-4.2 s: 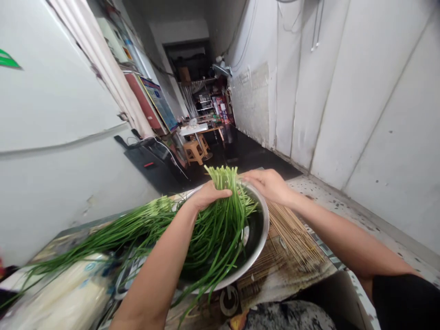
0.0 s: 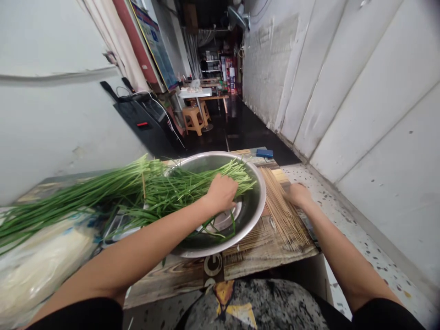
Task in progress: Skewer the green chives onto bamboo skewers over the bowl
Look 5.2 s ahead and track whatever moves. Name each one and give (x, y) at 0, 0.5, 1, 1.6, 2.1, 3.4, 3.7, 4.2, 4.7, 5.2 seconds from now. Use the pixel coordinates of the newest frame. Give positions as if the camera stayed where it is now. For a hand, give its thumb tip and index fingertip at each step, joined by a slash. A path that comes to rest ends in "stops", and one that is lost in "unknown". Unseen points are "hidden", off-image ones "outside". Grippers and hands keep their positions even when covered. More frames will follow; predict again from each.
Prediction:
thin bamboo skewer: hidden (281, 168) (258, 159) (240, 152) (250, 151) (245, 153) (247, 162) (243, 165) (238, 169) (238, 169)
bunch of loose green chives: (199, 190) (199, 190) (199, 190) (199, 190) (199, 190) (199, 190) (217, 193) stops
left hand: (237, 205)/(232, 191) (205, 207)/(208, 181) (224, 188)/(229, 178) (211, 161)/(211, 161) unknown
right hand: (284, 194)/(289, 194) (286, 186)/(286, 189) (266, 173)/(261, 170) (251, 167)/(245, 163) (252, 164)/(248, 157) (252, 166)/(247, 164) (255, 172)/(250, 170) (249, 175)/(243, 169) (247, 177)/(239, 173) (247, 177)/(240, 173)

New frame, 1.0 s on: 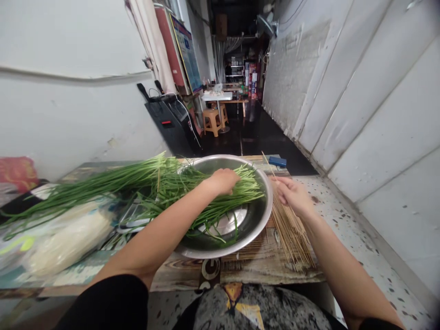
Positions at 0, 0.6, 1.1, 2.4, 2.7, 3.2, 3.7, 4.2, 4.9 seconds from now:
thin bamboo skewer: (269, 167) (252, 158) (262, 158) (256, 160) (257, 169) (253, 172) (248, 175) stops
left hand: (231, 192)/(238, 183) (223, 164)/(222, 163) unknown
right hand: (276, 183)/(272, 179) (261, 174)/(255, 170) (262, 172)/(259, 163) (262, 173)/(257, 171) (265, 180)/(259, 177) (258, 183)/(253, 175) (255, 185)/(248, 179) stops

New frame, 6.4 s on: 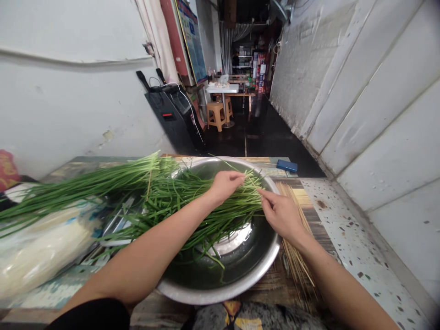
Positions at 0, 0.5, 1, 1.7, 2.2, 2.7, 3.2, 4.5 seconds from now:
thin bamboo skewer: (254, 184) (254, 185) (260, 187) (266, 188) (268, 187) (260, 186) stops
bunch of loose green chives: (226, 207) (227, 208) (229, 211) (228, 217) (231, 210) stops
left hand: (245, 180)/(247, 178) (245, 181)/(247, 178) (252, 188)/(258, 185) (259, 195)/(267, 194) (249, 185)/(251, 187) (247, 178)/(250, 173) stops
right hand: (264, 198)/(256, 190) (263, 198)/(255, 190) (264, 195)/(258, 191) (271, 198)/(265, 196) (276, 203)/(269, 199) (274, 207)/(265, 202) stops

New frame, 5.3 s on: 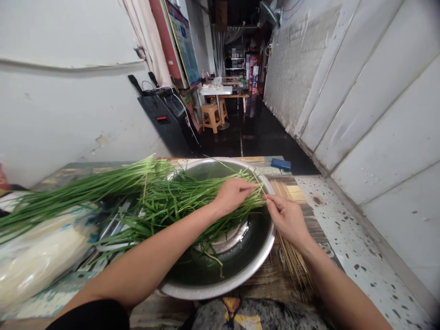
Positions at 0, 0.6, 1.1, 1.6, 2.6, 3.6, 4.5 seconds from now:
left hand: (252, 189)/(259, 186) (253, 197)/(253, 194) (244, 184)/(245, 184) (244, 180)/(245, 178) stops
right hand: (268, 201)/(260, 200) (269, 203)/(262, 203) (269, 204)/(262, 202) (267, 206)/(259, 205) (268, 206)/(260, 207) (268, 206)/(262, 211) (269, 206)/(261, 211)

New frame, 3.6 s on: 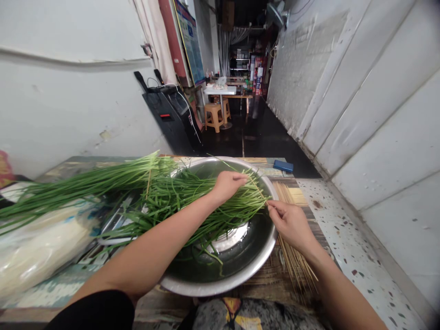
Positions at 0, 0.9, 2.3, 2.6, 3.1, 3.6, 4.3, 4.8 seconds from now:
left hand: (247, 180)/(248, 178) (248, 181)/(249, 178) (247, 183)/(250, 186) (246, 182)/(249, 183) (246, 182)/(249, 181) (246, 182)/(249, 181) (246, 182)/(250, 183) (255, 191)/(261, 189)

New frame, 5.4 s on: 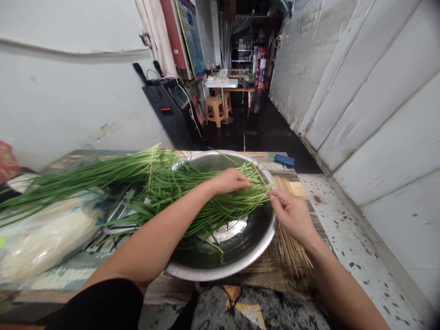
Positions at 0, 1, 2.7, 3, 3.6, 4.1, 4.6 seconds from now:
bunch of loose green chives: (230, 202) (229, 207) (228, 192) (230, 200) stops
left hand: (249, 186)/(251, 189) (261, 191)/(261, 191) unknown

